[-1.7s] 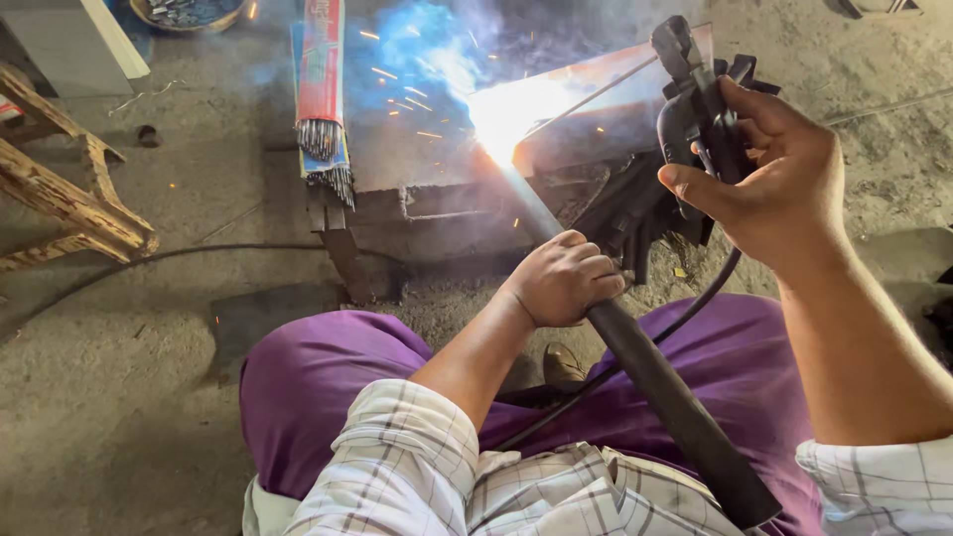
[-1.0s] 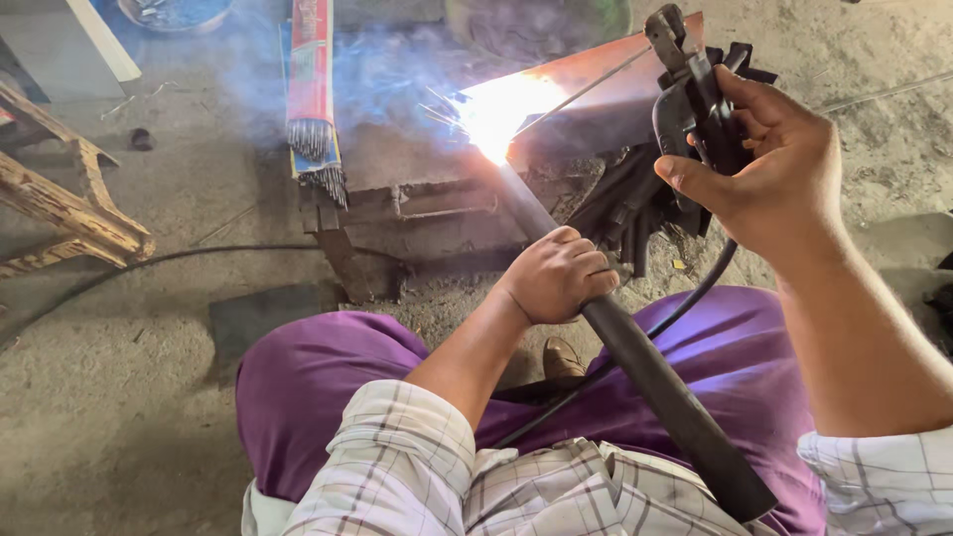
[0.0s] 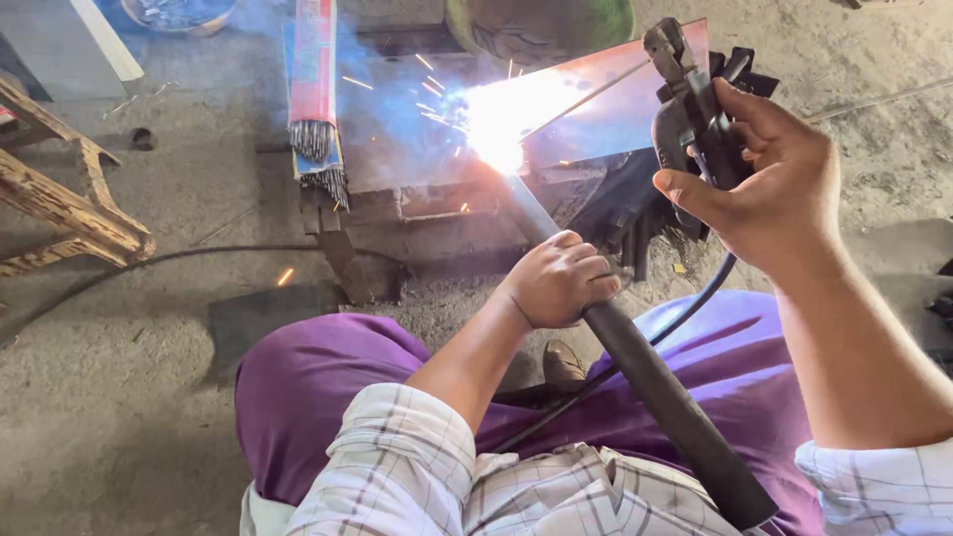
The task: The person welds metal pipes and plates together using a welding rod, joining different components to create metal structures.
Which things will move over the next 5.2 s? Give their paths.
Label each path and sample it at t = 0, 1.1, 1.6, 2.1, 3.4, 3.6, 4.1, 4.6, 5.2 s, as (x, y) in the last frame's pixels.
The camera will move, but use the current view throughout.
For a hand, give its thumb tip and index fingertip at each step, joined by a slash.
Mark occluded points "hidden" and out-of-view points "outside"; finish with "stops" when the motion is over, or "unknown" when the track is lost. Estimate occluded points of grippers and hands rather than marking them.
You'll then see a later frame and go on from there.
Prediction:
electrode holder with welding rod: (700, 119) (630, 116) (557, 126) (553, 131) (598, 120) stops
black metal pipe with square plate: (545, 232) (524, 222) (542, 223) (544, 223) (541, 222) (542, 221) (538, 220) (538, 217) (532, 214)
left hand: (600, 296)/(610, 290) (579, 301)/(599, 276) (590, 311)/(629, 277) (598, 306)/(614, 288) (588, 310)/(625, 282) (588, 316)/(624, 281) (590, 310)/(622, 278) (585, 313)/(617, 275) (582, 318)/(613, 268)
right hand: (663, 175)/(707, 98) (612, 197)/(648, 90) (558, 219)/(572, 106) (562, 215)/(566, 114) (587, 197)/(619, 98) (583, 203)/(610, 104) (585, 204)/(610, 108) (579, 206)/(615, 105) (589, 207)/(624, 111)

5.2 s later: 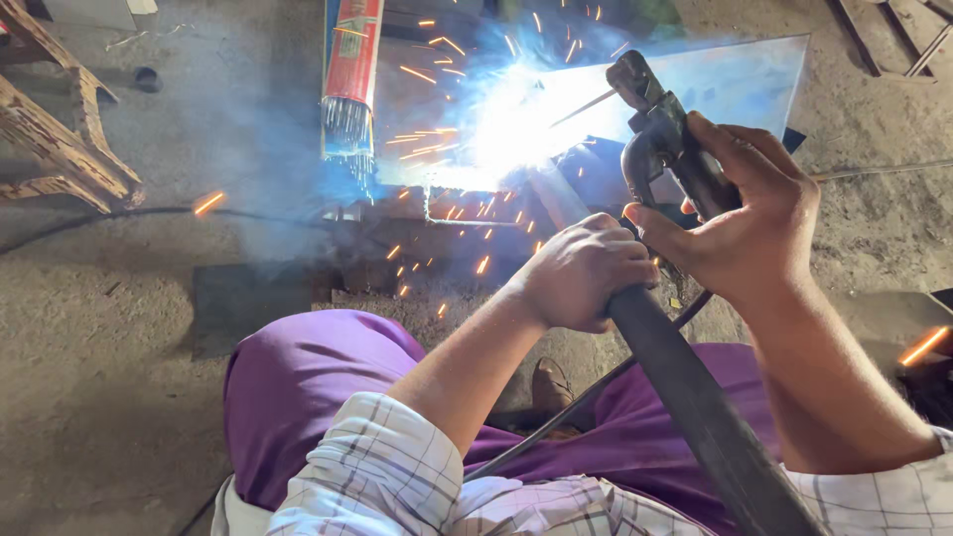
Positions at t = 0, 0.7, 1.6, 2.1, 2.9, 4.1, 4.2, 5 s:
electrode holder with welding rod: (670, 134) (676, 129) (683, 128) (681, 137) (685, 131) (686, 138) (689, 138) (804, 190)
black metal pipe with square plate: (573, 213) (572, 201) (548, 201) (559, 213) (550, 206) (536, 201) (535, 202) (524, 193)
left hand: (607, 325)/(650, 279) (625, 303)/(639, 260) (615, 300)/(635, 258) (626, 299)/(637, 257) (634, 301)/(636, 262) (627, 292)/(637, 248) (628, 291)/(634, 249) (622, 274)/(626, 240)
right hand: (641, 214)/(701, 123) (641, 201)/(701, 118) (649, 204)/(713, 116) (647, 202)/(714, 117) (647, 198)/(717, 121) (649, 205)/(708, 131) (650, 199)/(716, 121) (742, 250)/(819, 172)

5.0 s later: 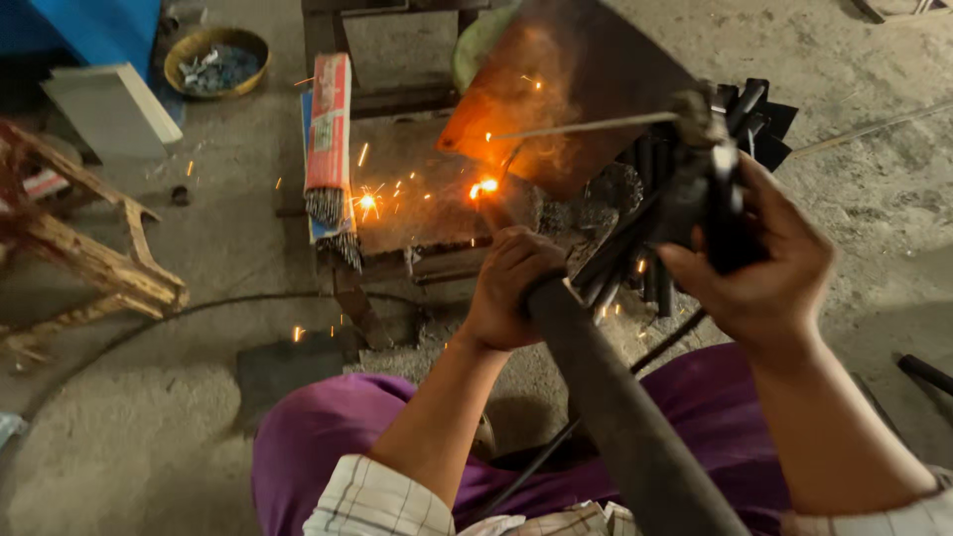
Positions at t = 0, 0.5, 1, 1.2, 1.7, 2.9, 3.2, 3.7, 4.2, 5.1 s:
electrode holder with welding rod: (712, 179) (876, 394) outside outside outside (830, 428) (810, 419) (823, 520) outside outside
black metal pipe with square plate: (509, 226) (373, 178) (505, 125) (556, 104) outside outside outside hidden hidden hidden
black metal pipe with square plate: hidden (696, 138) (696, 138) (696, 138) (696, 138) (696, 138) (696, 138) (706, 106) (702, 102) (718, 65)
left hand: (573, 295)/(565, 262) (426, 166)/(405, 137) unknown
right hand: (669, 249)/(725, 158) (922, 392)/(873, 375) outside outside outside (827, 411)/(829, 416) (810, 410)/(805, 415) (811, 511)/(810, 518) outside/(791, 530) (828, 532)/(818, 522)

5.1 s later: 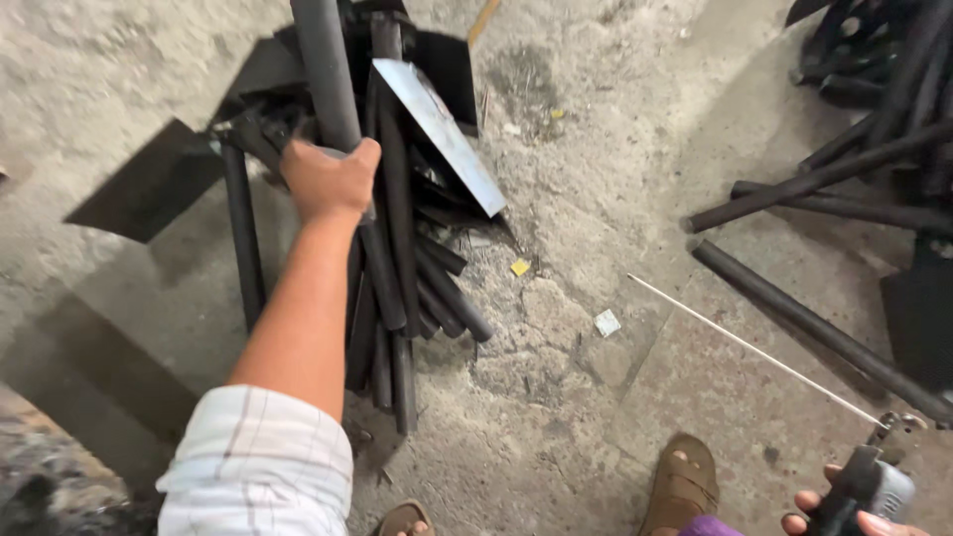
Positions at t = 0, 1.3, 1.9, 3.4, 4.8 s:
electrode holder with welding rod: (871, 485) outside outside outside outside
right hand: (851, 501)/(825, 455) outside/(731, 525) outside outside outside

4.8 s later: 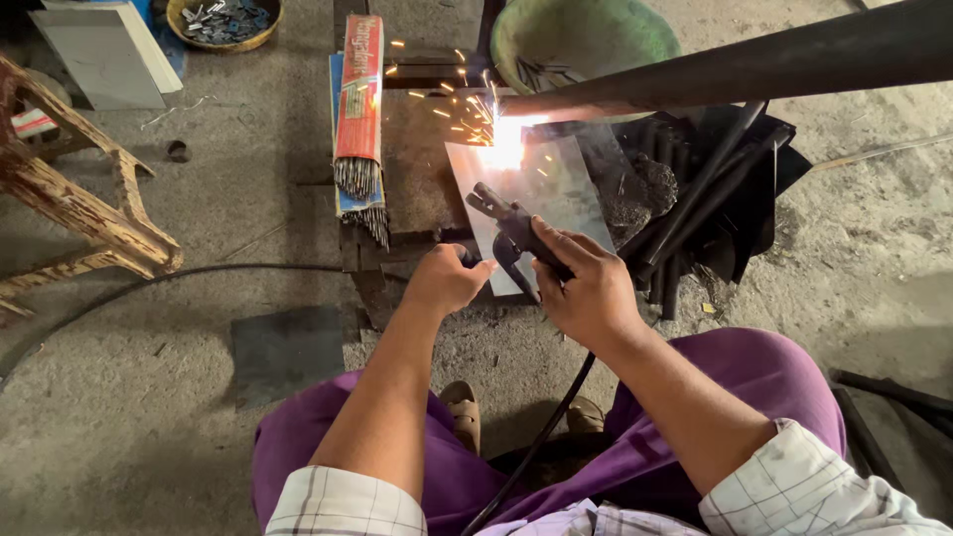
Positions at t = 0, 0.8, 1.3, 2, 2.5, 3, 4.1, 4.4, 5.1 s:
left hand: (492, 262)/(460, 257) (493, 257)/(473, 272) (492, 258)/(458, 247) (491, 263)/(460, 255) (485, 262)/(454, 249) (490, 260)/(457, 252) (486, 262)/(463, 279) (482, 264)/(462, 279) (484, 264)/(456, 267)
right hand: (539, 262)/(536, 217) (541, 263)/(541, 215) (543, 264)/(543, 214) (540, 267)/(538, 219) (546, 265)/(537, 240) (541, 263)/(541, 220) (540, 270)/(545, 224) (540, 268)/(545, 223) (543, 273)/(547, 230)

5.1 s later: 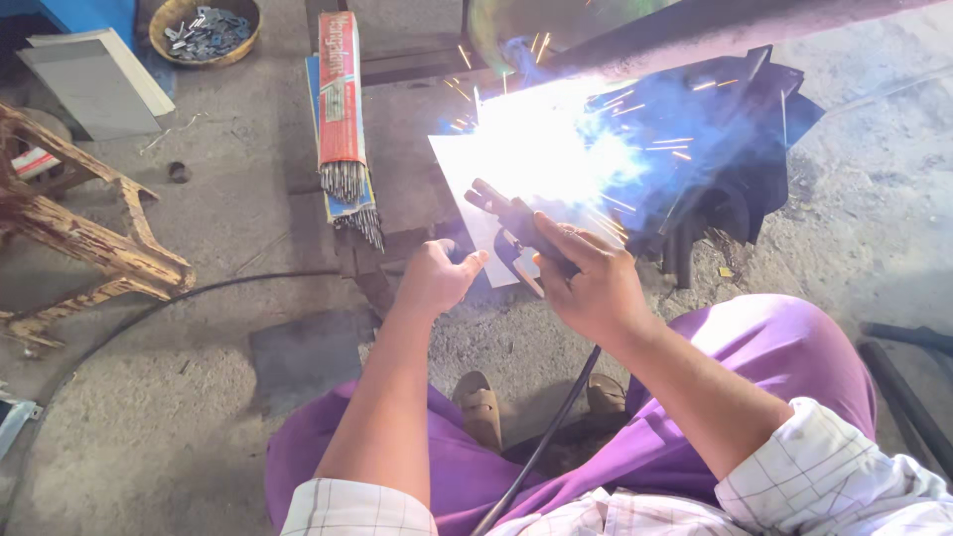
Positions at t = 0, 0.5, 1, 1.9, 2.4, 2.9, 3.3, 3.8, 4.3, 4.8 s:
electrode holder with welding rod: (518, 226) (604, 214) (667, 143) (643, 135) (639, 139) (636, 141) (636, 144) (633, 144) stops
left hand: (483, 254)/(457, 259) (469, 259)/(453, 265) (452, 271)/(432, 279) (441, 266)/(435, 283) (442, 268)/(433, 284) (440, 269)/(437, 280) (439, 271)/(432, 286) (441, 269)/(431, 289) (437, 271)/(426, 282) (440, 269)/(433, 285)
right hand: (540, 259)/(539, 214) (607, 246)/(623, 198) (635, 164)/(682, 128) (605, 180)/(655, 127) (602, 183)/(649, 131) (603, 183)/(653, 129) (601, 187)/(651, 131) stops

